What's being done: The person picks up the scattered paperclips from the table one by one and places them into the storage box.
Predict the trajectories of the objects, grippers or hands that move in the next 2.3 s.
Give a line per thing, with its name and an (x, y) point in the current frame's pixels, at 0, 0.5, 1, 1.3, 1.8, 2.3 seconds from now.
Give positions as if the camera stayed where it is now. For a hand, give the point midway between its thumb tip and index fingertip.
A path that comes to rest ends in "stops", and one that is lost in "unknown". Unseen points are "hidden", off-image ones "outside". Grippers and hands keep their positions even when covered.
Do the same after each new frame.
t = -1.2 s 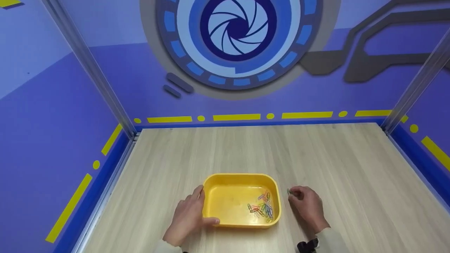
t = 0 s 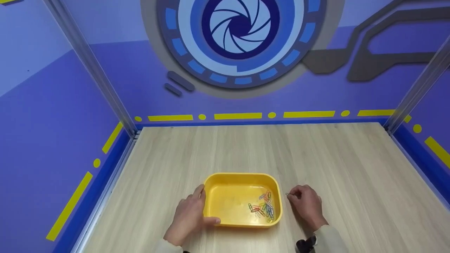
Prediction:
small dark paperclip: (288, 194) (288, 195) (289, 194) (289, 191) (287, 189) (276, 187)
right hand: (291, 197) (291, 198) (293, 197) (293, 194) (289, 191) (279, 190)

